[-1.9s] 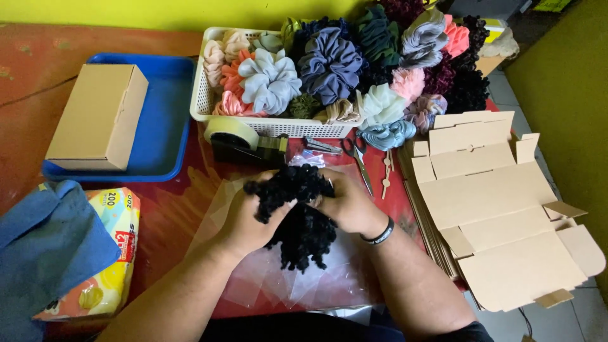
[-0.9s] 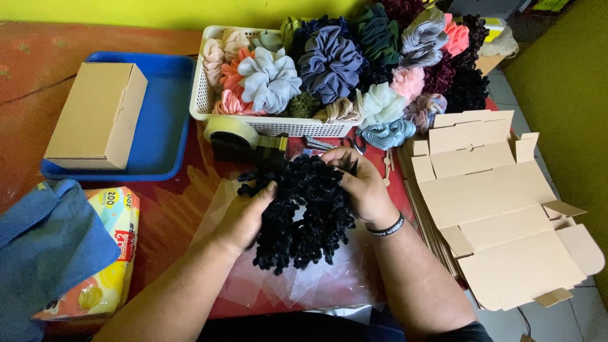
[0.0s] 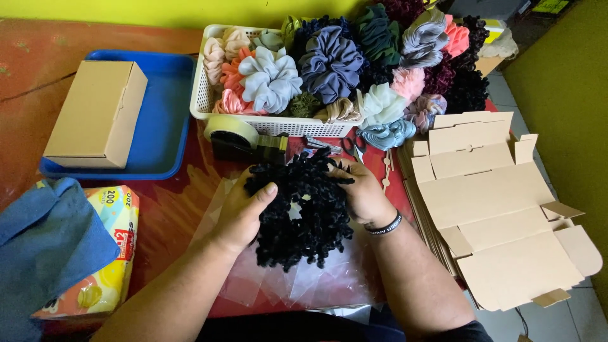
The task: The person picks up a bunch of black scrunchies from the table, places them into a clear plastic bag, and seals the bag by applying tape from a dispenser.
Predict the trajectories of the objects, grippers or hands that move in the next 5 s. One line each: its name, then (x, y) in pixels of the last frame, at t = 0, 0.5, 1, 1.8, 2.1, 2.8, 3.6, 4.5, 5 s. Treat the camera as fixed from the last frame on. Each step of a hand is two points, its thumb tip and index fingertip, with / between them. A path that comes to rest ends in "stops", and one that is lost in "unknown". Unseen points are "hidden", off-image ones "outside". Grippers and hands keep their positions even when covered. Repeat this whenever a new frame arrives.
black fuzzy scrunchie bunch: (300, 209) (301, 213) (289, 217) (310, 210) (306, 226) (309, 235) (303, 224) (283, 196) (287, 198)
left hand: (274, 185)/(275, 173) (259, 185)/(268, 191) (274, 182)/(285, 176) (300, 211)/(291, 175) (302, 220)/(290, 173) (300, 229)/(294, 180) (297, 209)/(286, 176) (259, 178)/(256, 172) (263, 188)/(269, 166)
right hand: (319, 160)/(318, 167) (319, 164)/(318, 172) (304, 212)/(296, 169) (329, 177)/(305, 170) (320, 195)/(303, 187) (328, 194)/(306, 181) (343, 162)/(331, 152) (305, 208)/(305, 196) (318, 187)/(326, 151)

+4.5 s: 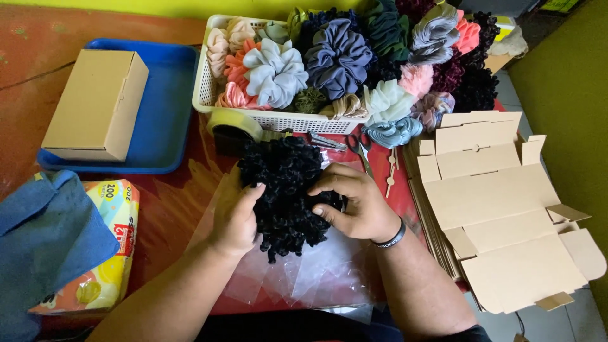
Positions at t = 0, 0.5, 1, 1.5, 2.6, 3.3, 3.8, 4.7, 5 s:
black fuzzy scrunchie bunch: (287, 195) (291, 197) (304, 189) (303, 213) (296, 191) (307, 200) (287, 194) (303, 228) (304, 233)
small black thread snips: hidden hidden hidden hidden hidden (342, 172) hidden hidden (333, 185)
left hand: (263, 176)/(260, 169) (266, 186)/(273, 164) (282, 179)/(253, 155) (298, 197)/(300, 184) (295, 194)/(284, 183) (294, 207)/(294, 166) (276, 182)/(259, 158) (305, 212)/(300, 191) (294, 226)/(302, 208)
right hand: (310, 208)/(309, 195) (322, 186)/(331, 150) (329, 177)/(324, 173) (327, 174)/(323, 163) (303, 195)/(303, 176) (322, 175)/(308, 158) (313, 191)/(319, 175) (311, 197)/(307, 186) (326, 192)/(312, 185)

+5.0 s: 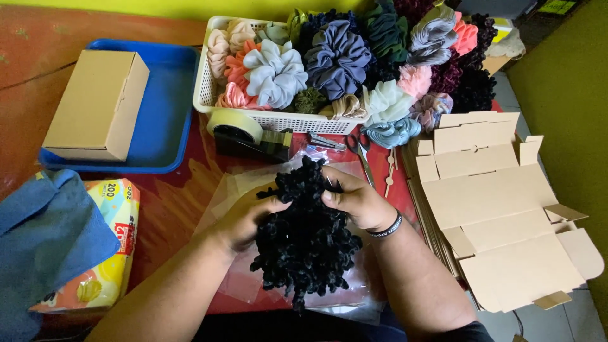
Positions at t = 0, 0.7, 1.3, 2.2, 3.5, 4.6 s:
black fuzzy scrunchie bunch: (304, 233) (303, 223) (303, 220) (306, 199) (289, 183) (212, 144)
small black thread snips: (333, 185) (329, 181) (351, 178) hidden (348, 174) (336, 169)
left hand: (294, 225)/(302, 208) (292, 184)/(299, 185) (277, 194)/(292, 196) (285, 191)/(287, 170) (291, 190)/(287, 172) (166, 137)/(177, 133)
right hand: (325, 192)/(312, 185) (305, 196)/(312, 190) (342, 165)/(334, 148) (312, 187)/(309, 172) (349, 169)/(339, 142) (327, 205)/(342, 202)

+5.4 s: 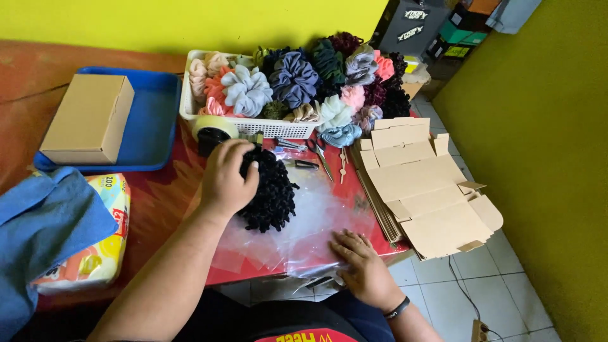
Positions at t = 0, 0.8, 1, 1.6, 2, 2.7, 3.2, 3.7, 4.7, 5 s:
black fuzzy scrunchie bunch: (265, 190) (260, 188) (260, 188) (260, 188) (260, 188) (260, 188) (247, 187) (315, 198) outside outside
clear plastic bag: (318, 233) (357, 209) (362, 224) (324, 250) (327, 246) (284, 239) (155, 195) (259, 199) (271, 213) (266, 212)
left hand: (252, 160)/(251, 145) (333, 268)/(330, 227) (354, 271)/(344, 224) (293, 250)/(290, 254) (308, 292)/(299, 266) (249, 260)/(249, 260) (166, 235)/(162, 234) (260, 218)/(259, 212) (254, 230)/(253, 226) (254, 236)/(254, 227)
right hand: (337, 271)/(329, 240) (379, 227)/(380, 228) (383, 242)/(383, 248) (363, 252)/(364, 253) (360, 245)/(367, 251) (308, 254)/(305, 262) (225, 209)/(249, 158) (319, 201)/(316, 192) outside (342, 331)/(330, 320)

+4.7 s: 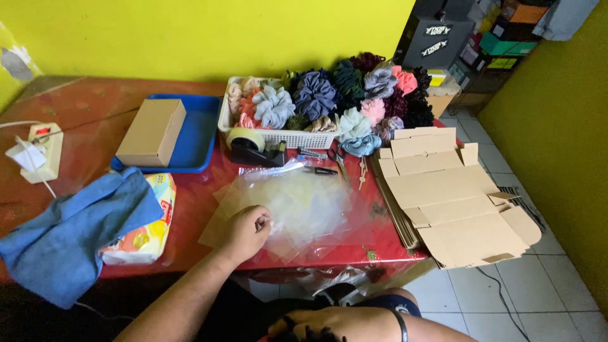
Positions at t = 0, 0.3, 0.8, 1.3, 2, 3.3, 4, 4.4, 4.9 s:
black fuzzy scrunchie bunch: (309, 335) (326, 341) (302, 233) (310, 233) (309, 236) (295, 309) (308, 307) (302, 302) (303, 210)
clear plastic bag: (285, 211) (280, 210) (288, 199) (295, 193) (295, 187) (306, 250) (311, 253) (306, 246) (309, 166)
left hand: (268, 224)/(267, 220) (268, 230)/(269, 223) (277, 224)/(282, 221) (285, 226)/(284, 221) (293, 214)/(288, 208) (290, 271)/(282, 267) (302, 278)/(298, 267) (293, 263)/(288, 249) (298, 188)/(293, 174)
right hand: outside (336, 316)/(326, 305) (301, 248)/(288, 221) (298, 230)/(300, 212) (301, 220)/(305, 192) (316, 282)/(316, 277) (322, 273)/(332, 275) (318, 268)/(321, 268) (317, 184)/(318, 183)

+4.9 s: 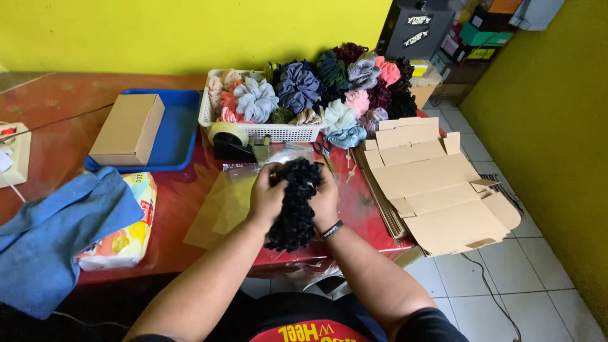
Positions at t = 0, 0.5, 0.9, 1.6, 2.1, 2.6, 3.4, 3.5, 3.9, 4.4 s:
black fuzzy scrunchie bunch: (294, 204) (277, 188) (294, 190) (291, 188) (293, 185) (284, 199) (292, 180) (284, 175) (297, 181) (293, 174)
clear plastic bag: (297, 160) (272, 150) (289, 152) (289, 153) (290, 150) (283, 159) (286, 150) (280, 149) (296, 156) (292, 153)
left hand: (287, 182)/(281, 168) (265, 159)/(260, 159) (276, 163)/(273, 159) (282, 173)/(279, 155) (284, 160)/(285, 153) (273, 173)/(268, 168) (286, 176)/(281, 161) (280, 168)/(276, 158) (288, 181)/(282, 174) (280, 179)/(273, 179)
right hand: (306, 177)/(307, 176) (276, 181)/(283, 157) (305, 166)/(306, 169) (290, 163)/(295, 173) (305, 179)/(300, 164) (291, 190)/(295, 184) (305, 167)/(305, 164) (299, 178)/(298, 160) (305, 168)/(315, 170) (302, 171)/(309, 173)

